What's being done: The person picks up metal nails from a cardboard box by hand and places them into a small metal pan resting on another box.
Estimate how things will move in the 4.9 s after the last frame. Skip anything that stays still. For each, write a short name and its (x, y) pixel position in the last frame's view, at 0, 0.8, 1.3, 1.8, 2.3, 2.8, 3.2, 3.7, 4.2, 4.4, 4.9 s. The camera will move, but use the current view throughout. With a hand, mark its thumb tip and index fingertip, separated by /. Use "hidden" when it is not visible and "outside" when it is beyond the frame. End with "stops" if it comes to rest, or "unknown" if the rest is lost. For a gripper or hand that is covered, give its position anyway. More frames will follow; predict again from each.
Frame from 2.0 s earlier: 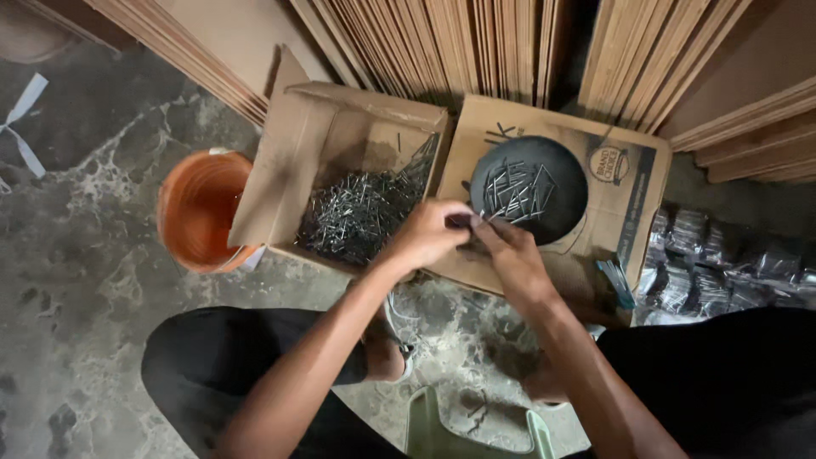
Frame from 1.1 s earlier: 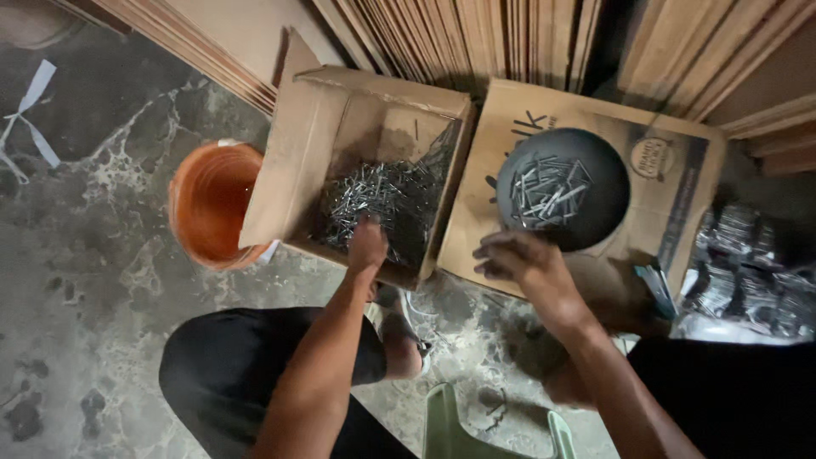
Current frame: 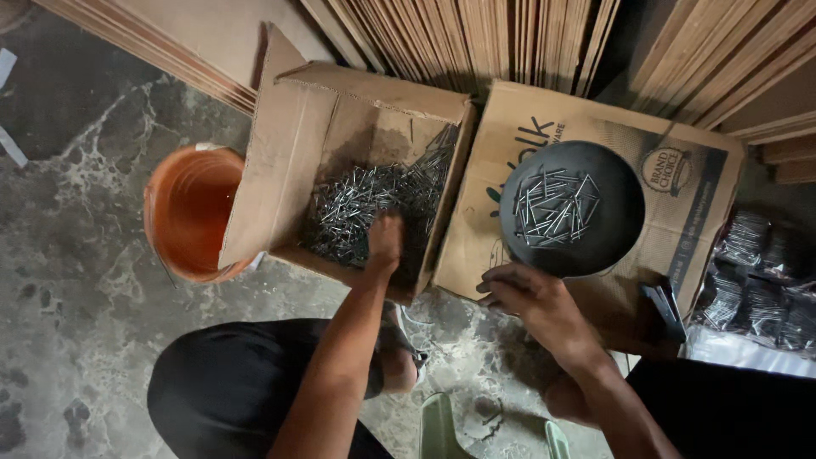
small bunch of metal nails: hidden (407, 241) (502, 280) (516, 275) (524, 259) hidden hidden hidden hidden hidden hidden
left hand: (398, 232)/(398, 227) (399, 249)/(395, 240) (497, 282)/(498, 274) (514, 272)/(510, 266) (525, 261)/(517, 240) (463, 211)/(458, 194) (470, 209)/(473, 196) (445, 224)/(451, 210) (398, 258)/(401, 252) (400, 259)/(397, 257) (415, 251)/(405, 257)
right hand: (493, 285)/(485, 275) (482, 304)/(472, 289) (505, 293)/(501, 279) (529, 287)/(531, 268) (554, 268)/(586, 238) (561, 271)/(590, 239) (570, 290)/(574, 259) (596, 309)/(595, 282) (514, 311)/(507, 296) (503, 302)/(497, 285) (500, 289)/(492, 275)

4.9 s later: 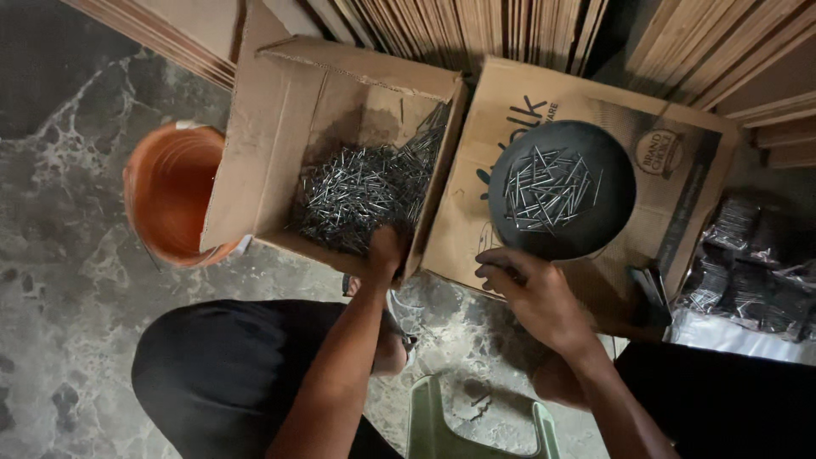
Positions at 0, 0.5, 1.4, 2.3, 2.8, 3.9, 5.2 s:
left hand: (405, 234)/(395, 240) (389, 237)/(383, 236) (498, 296)/(495, 284) (380, 226)/(380, 205) (387, 223)/(391, 218) (509, 243)/(505, 222) (384, 233)/(388, 223)
right hand: (486, 269)/(479, 255) (487, 274)/(477, 258) (504, 274)/(507, 262) (477, 282)/(467, 267) (478, 275)/(466, 263) (512, 253)/(512, 252) (497, 270)/(486, 254)

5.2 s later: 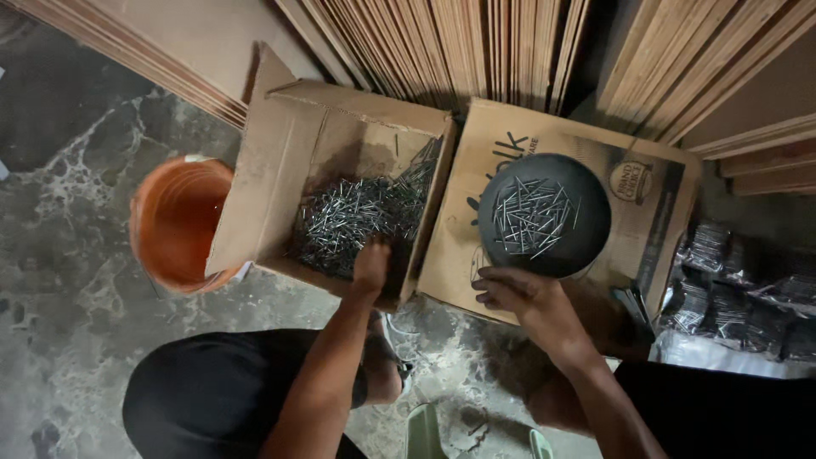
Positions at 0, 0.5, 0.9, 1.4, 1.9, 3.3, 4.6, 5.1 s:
small bunch of metal nails: hidden (372, 240) (477, 278) (515, 268) hidden hidden hidden hidden
small bunch of metal nails: hidden hidden hidden hidden hidden (366, 239) (522, 264) (489, 273)
left hand: (380, 257)/(384, 248) (378, 247)/(374, 247) (470, 298)/(475, 281) (516, 285)/(527, 269) (478, 214)/(472, 198) (374, 244)/(378, 247) (511, 302)/(521, 251) (442, 207)/(435, 211)
right hand: (486, 284)/(476, 270) (482, 297)/(476, 281) (473, 280)/(474, 271) (524, 256)/(508, 253) (572, 247)/(552, 239) (463, 304)/(453, 290) (538, 253)/(548, 241) (496, 288)/(489, 277)

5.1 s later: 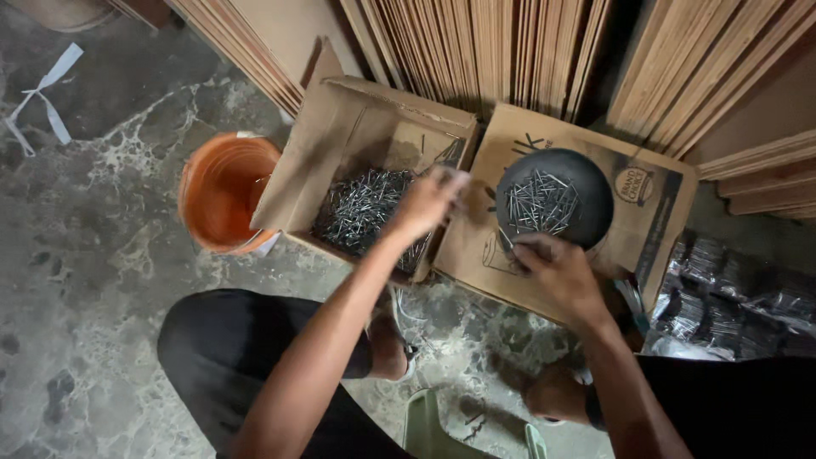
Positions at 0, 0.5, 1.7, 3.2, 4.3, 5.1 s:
small bunch of metal nails: (506, 238) (484, 257) hidden hidden hidden hidden
small bunch of metal nails: hidden hidden hidden hidden (490, 245) (526, 234)
left hand: (471, 176)/(462, 186) (397, 257)/(397, 257) (531, 246)/(536, 239) (414, 249)/(413, 255) (484, 260)/(493, 255) (519, 207)/(502, 194)
right hand: (511, 251)/(506, 243) (489, 262)/(481, 262) (536, 237)/(539, 235) (491, 257)/(485, 249) (501, 239)/(497, 243) (545, 233)/(534, 230)

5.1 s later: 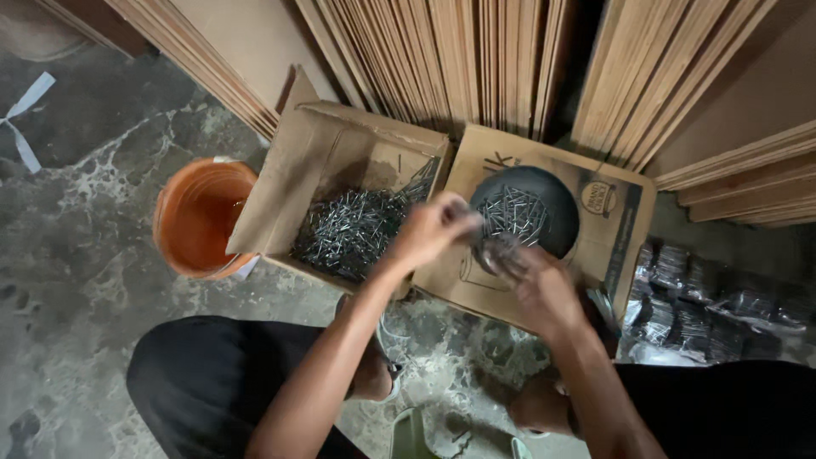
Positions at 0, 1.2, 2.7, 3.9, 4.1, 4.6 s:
small bunch of metal nails: hidden hidden hidden hidden (365, 248) (476, 256)
left hand: (488, 223)/(472, 211) (380, 266)/(389, 262) (374, 273)/(372, 274) (389, 267)/(387, 274) (380, 248)/(381, 251) (476, 264)/(481, 265)
right hand: (512, 246)/(503, 244) (463, 282)/(454, 276) (507, 245)/(509, 250) (478, 266)/(469, 260) (477, 269)/(469, 262) (474, 250)/(467, 250)

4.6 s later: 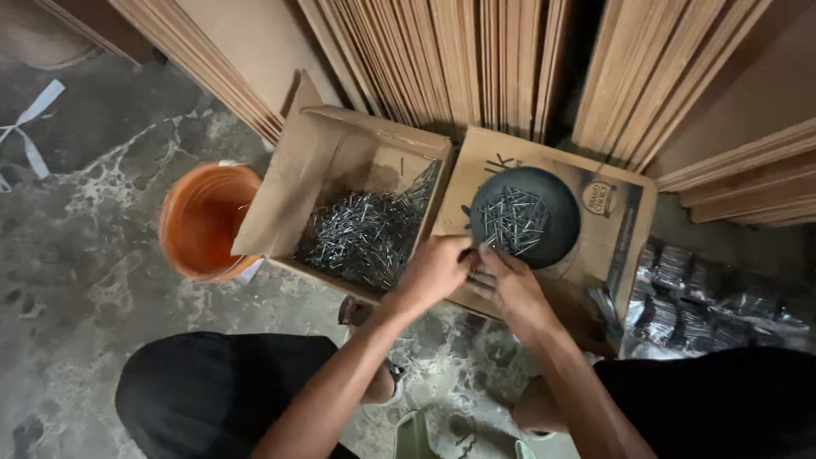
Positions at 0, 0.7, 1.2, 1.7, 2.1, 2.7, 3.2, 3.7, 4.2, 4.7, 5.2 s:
small bunch of metal nails: hidden hidden hidden hidden hidden (477, 237) (471, 257) (462, 262) (473, 255) (510, 252) hidden
left hand: (478, 259)/(483, 260) (392, 257)/(388, 257) (408, 267)/(404, 273) (398, 272)/(400, 281) (391, 266)/(388, 269) (488, 233)/(480, 239) (399, 240)/(395, 242) (396, 259)/(396, 261) (417, 227)/(415, 232) (516, 264)/(516, 258) (470, 228)/(466, 215)
right hand: (476, 244)/(469, 245) (513, 241)/(512, 236) (478, 263)/(470, 261) (478, 268)/(472, 265) (476, 269)/(473, 263) (463, 261)/(465, 237) (462, 267)/(459, 269) (453, 270)/(458, 284) (460, 263)/(459, 266) (520, 245)/(507, 243) (545, 233)/(531, 227)

